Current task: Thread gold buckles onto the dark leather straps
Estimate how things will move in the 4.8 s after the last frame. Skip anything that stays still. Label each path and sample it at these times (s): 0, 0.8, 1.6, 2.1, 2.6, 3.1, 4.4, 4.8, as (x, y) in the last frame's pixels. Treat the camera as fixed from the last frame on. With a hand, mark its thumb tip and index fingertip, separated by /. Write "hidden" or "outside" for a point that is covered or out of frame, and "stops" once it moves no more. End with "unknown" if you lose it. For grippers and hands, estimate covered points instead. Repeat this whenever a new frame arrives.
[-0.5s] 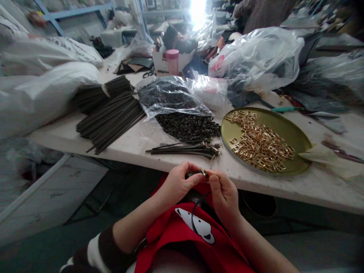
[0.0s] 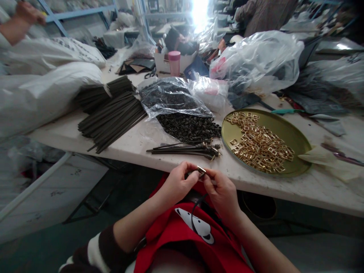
dark leather strap: (195, 174) (197, 176) (206, 166) (204, 170) (196, 173) (198, 169) (195, 167) (194, 166)
gold buckle: (201, 171) (202, 174) (207, 164) (205, 169) (198, 172) (200, 168) (198, 166) (197, 166)
left hand: (199, 174)/(199, 172) (202, 176)/(204, 170) (207, 163)/(210, 166) (205, 168)/(207, 170) (197, 172)/(201, 174) (198, 168)/(202, 170) (196, 168)/(201, 170) (194, 168)/(200, 162)
right hand: (205, 177)/(201, 173) (204, 174)/(206, 178) (234, 140)/(233, 142) (217, 138)/(217, 138) (218, 136)/(217, 136) (216, 134)/(215, 134) (201, 169)/(201, 170) (199, 167)/(201, 167)

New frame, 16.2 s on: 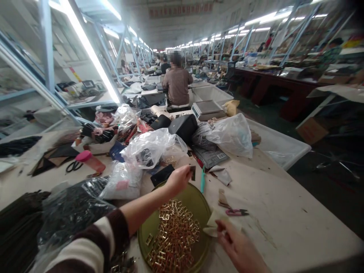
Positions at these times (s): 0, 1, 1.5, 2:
flat black leather strip: (193, 173) (127, 232) (88, 260) (97, 210)
left hand: (190, 173)/(194, 172) (120, 245)/(122, 239) (107, 231)/(114, 237) (104, 196)/(111, 200)
right hand: (220, 231)/(214, 222) (158, 224)/(164, 230) (132, 204)/(136, 204) (141, 147)/(144, 146)

